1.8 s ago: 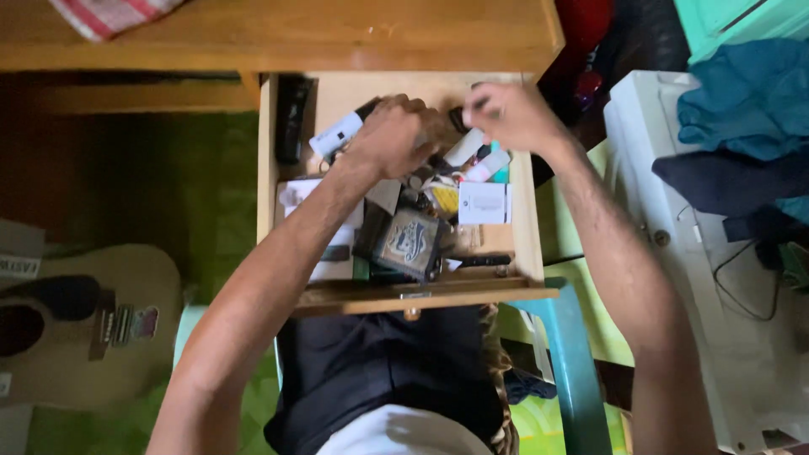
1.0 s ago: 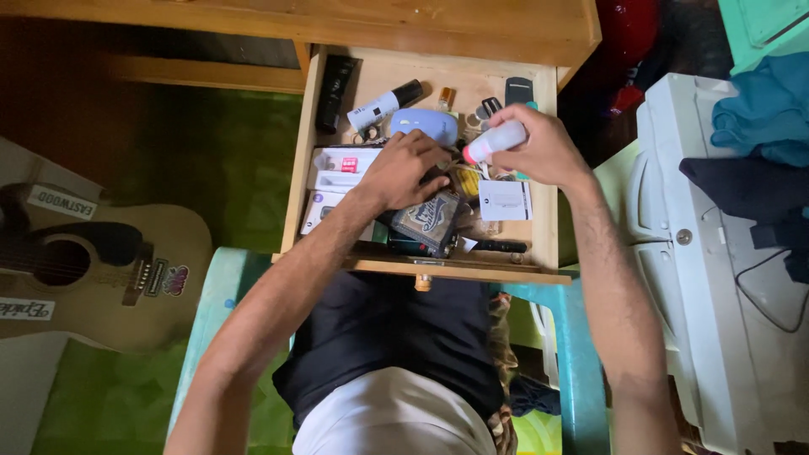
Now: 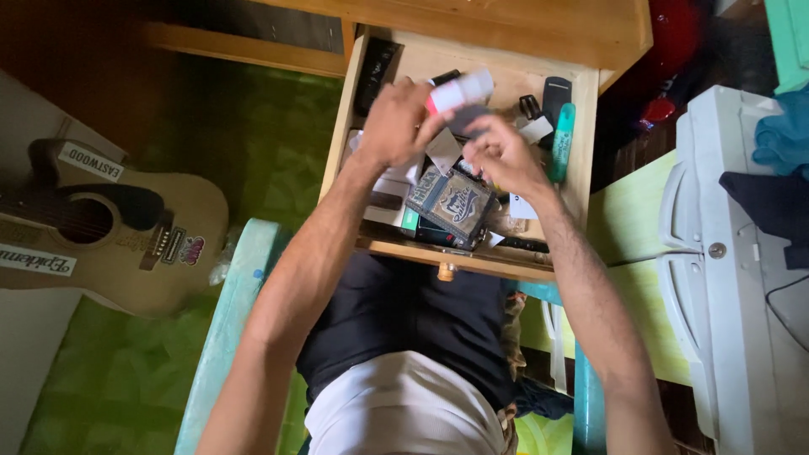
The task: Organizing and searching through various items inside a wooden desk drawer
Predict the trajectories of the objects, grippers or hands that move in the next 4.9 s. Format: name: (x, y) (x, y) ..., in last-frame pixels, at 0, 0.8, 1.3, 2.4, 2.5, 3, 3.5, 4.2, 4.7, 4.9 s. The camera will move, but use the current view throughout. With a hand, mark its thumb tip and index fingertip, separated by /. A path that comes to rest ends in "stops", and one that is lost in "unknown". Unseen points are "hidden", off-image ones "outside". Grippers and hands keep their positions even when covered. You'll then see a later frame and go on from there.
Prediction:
small white bottle with red cap: (459, 92) (448, 104) (447, 115) (408, 114) stops
dark gray box with ornate label: (451, 202) (464, 203) (522, 149) (518, 149) (520, 135) (506, 2) outside outside outside outside
white plastic packaging tray: (394, 173) (394, 173) (394, 173) (403, 147) (406, 148) (385, 155) stops
left hand: (449, 113)/(435, 105) (438, 114)/(432, 97) (431, 117)/(427, 100) (400, 178)/(413, 121) (407, 181)/(418, 123) (476, 35)/(470, 8) outside outside outside (416, 12)/(414, 8)
right hand: (466, 152)/(467, 130) (468, 186)/(458, 165) (542, 127)/(544, 115) (505, 139)/(519, 134) (507, 119)/(521, 125) (494, 25)/(517, 2) outside outside outside (449, 5)/(452, 10)

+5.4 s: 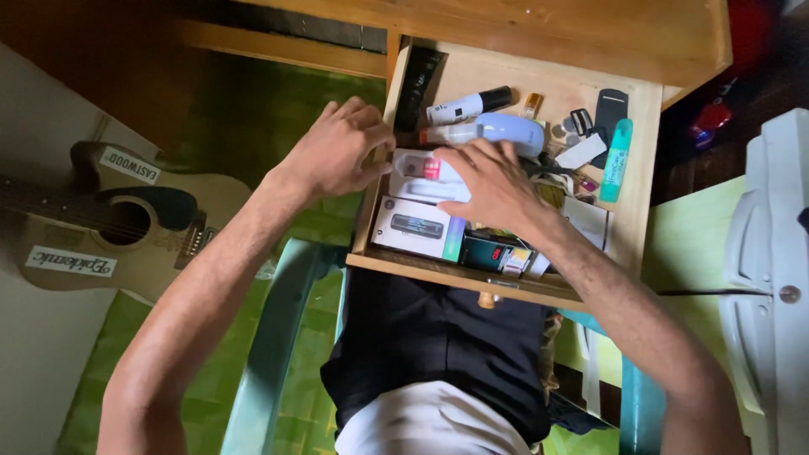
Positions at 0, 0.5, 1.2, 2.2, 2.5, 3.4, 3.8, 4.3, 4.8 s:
white plastic packaging tray: (429, 176) (479, 141) (512, 89) outside outside hidden hidden hidden outside
small pink and white packet: (425, 168) (441, 178) (463, 192) stops
white webcam box with purple-green stripe: (418, 229) (418, 229) (418, 229) (418, 229) (418, 229) (422, 237) (428, 216) (492, 25) outside
left hand: (385, 168)/(385, 147) (435, 159)/(427, 118) (467, 129)/(464, 68) (496, 20)/outside (491, 24)/outside (429, 243)/(417, 209) (431, 217)/(433, 186) (458, 25)/(425, 23) outside
right hand: (444, 209)/(439, 161) (501, 163)/(486, 152) (513, 125)/(550, 82) outside outside (456, 223)/(452, 211) (458, 218)/(460, 202) (520, 65)/(556, 1) outside

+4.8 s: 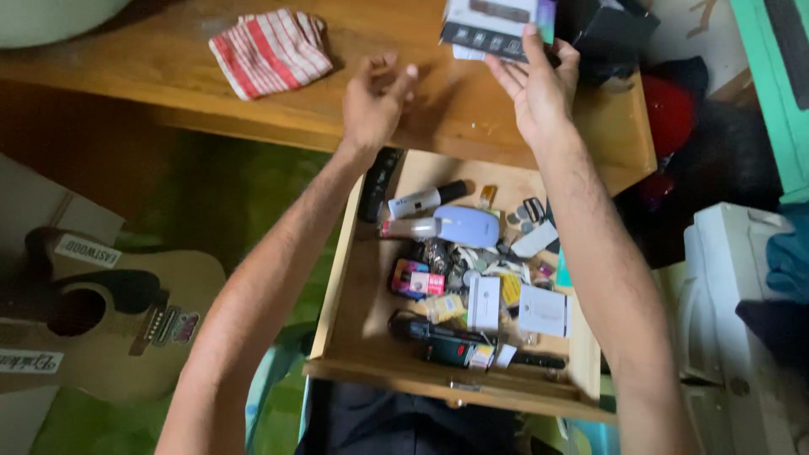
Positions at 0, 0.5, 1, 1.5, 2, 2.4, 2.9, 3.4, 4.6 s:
small white folded leaflet: (484, 302) (484, 302) (484, 302) (484, 302) (491, 242) (479, 275) (474, 280) (462, 244) (417, 199)
white instruction booklet: (544, 311) (544, 311) (544, 311) (539, 317) (543, 267) (533, 328) (504, 333) (522, 258) (482, 202)
left hand: (412, 69)/(399, 62) (431, 101)/(426, 102) (484, 252)/(485, 246) (475, 298)/(479, 285) (478, 243)/(474, 238) (456, 263)/(485, 250) (449, 277)/(480, 263) (448, 251)/(450, 224) (414, 209)/(399, 189)
right hand: (530, 28)/(537, 34) (522, 69)/(539, 59) (507, 243)/(506, 239) (544, 329)/(530, 295) (553, 268)/(557, 272) (539, 320)/(520, 295) (499, 367)/(498, 351) (523, 254)/(526, 255) (492, 214)/(528, 176)

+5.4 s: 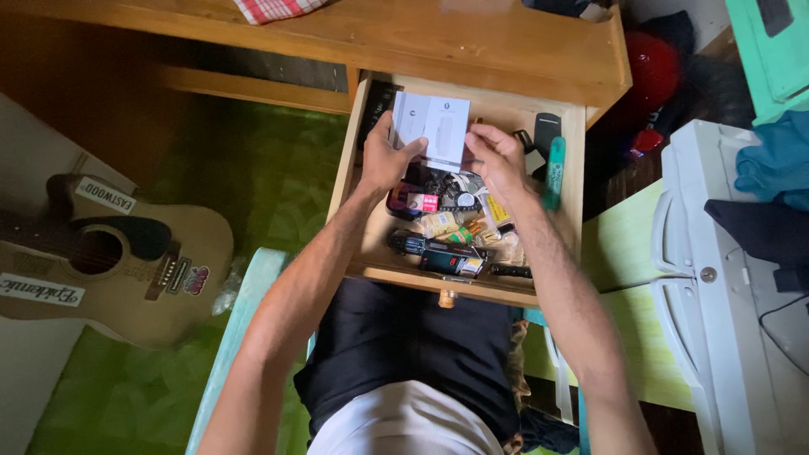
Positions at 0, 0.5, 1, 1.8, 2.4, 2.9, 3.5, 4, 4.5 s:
small white folded leaflet: (410, 120) (424, 134) (432, 114) (434, 120) (411, 94) (401, 103) (413, 122) (411, 125) (399, 116)
left hand: (429, 138)/(413, 124) (434, 152)/(434, 135) (433, 130)/(434, 129) (440, 150)/(433, 141) (415, 113)/(425, 117) (409, 122)/(417, 123) (437, 138)/(432, 134) (439, 137)/(432, 134) (420, 124)/(422, 125)
right hand: (468, 133)/(468, 129) (458, 138)/(455, 137) (471, 130)/(470, 127) (452, 140)/(446, 146) (465, 127)/(461, 130) (467, 126)/(463, 130) (479, 126)/(469, 131) (466, 140)/(453, 137) (473, 137)/(469, 134)

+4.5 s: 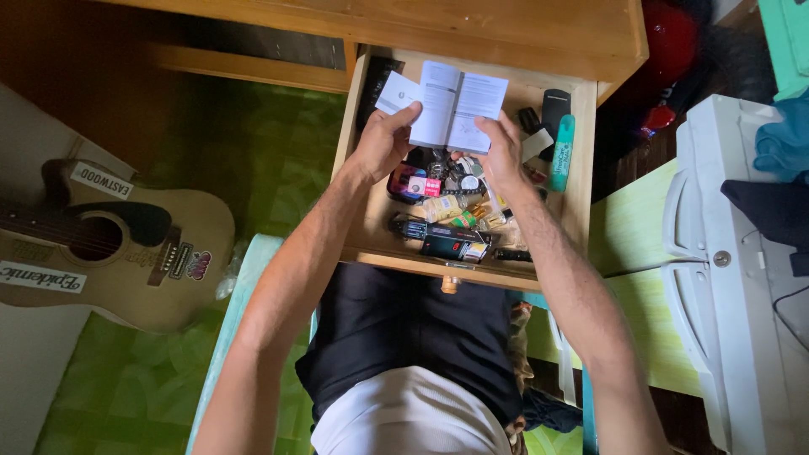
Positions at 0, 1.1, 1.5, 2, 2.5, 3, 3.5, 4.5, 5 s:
small white folded leaflet: (399, 95) (394, 89) (395, 89) (394, 89) (394, 100) (415, 113) (419, 122) (456, 130) (434, 157)
white instruction booklet: (459, 109) (455, 109) (457, 109) (455, 109) (455, 110) (459, 115) (426, 180) (426, 180) (399, 205)
left hand: (421, 103)/(424, 105) (414, 105)/(422, 103) (416, 103)/(425, 102) (414, 106)/(422, 110) (414, 109)/(421, 108) (454, 122)/(440, 118) (446, 138)/(437, 125) (396, 200)/(388, 187) (380, 201)/(387, 189)
right hand: (478, 117)/(473, 114) (479, 113)/(475, 112) (478, 112)/(475, 112) (478, 114)/(474, 113) (476, 114)/(473, 115) (477, 111)/(453, 123) (461, 122)/(455, 130) (459, 130)/(476, 93) (438, 149)/(441, 133)

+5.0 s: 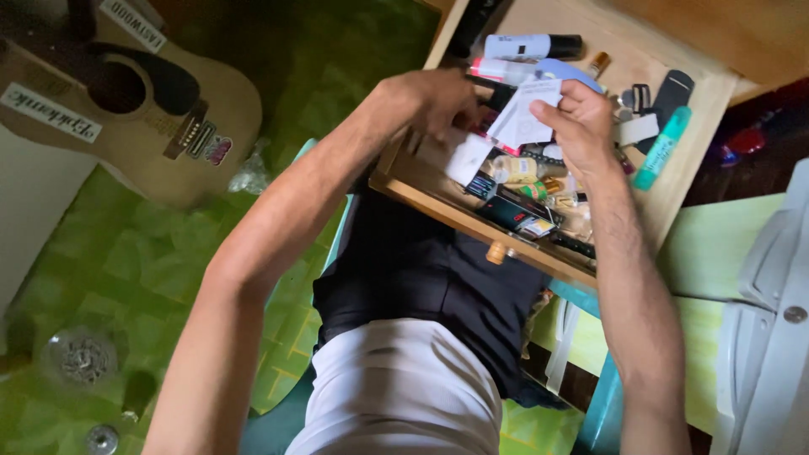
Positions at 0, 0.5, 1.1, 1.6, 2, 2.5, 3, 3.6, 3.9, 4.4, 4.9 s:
small white folded leaflet: (525, 114) (587, 74) outside outside outside outside hidden hidden hidden hidden hidden
white instruction booklet: (465, 157) (518, 33) outside outside outside outside outside outside stops
white spray bottle with black cap: (532, 47) (532, 47) (532, 47) (532, 47) (532, 47) (532, 47) (532, 47) (532, 47) (523, 50) (531, 50) (545, 24)
left hand: (445, 145)/(456, 134) (506, 37)/(499, 33) (610, 22)/outside outside outside outside outside outside (506, 63)/(497, 46) (503, 60)/(501, 36) outside/(520, 8)
right hand: (532, 106)/(541, 87) (602, 68)/(603, 54) (626, 15)/(619, 7) outside outside outside outside outside (576, 29)/(562, 30) (554, 59)/(549, 40) (577, 52)/(585, 3)

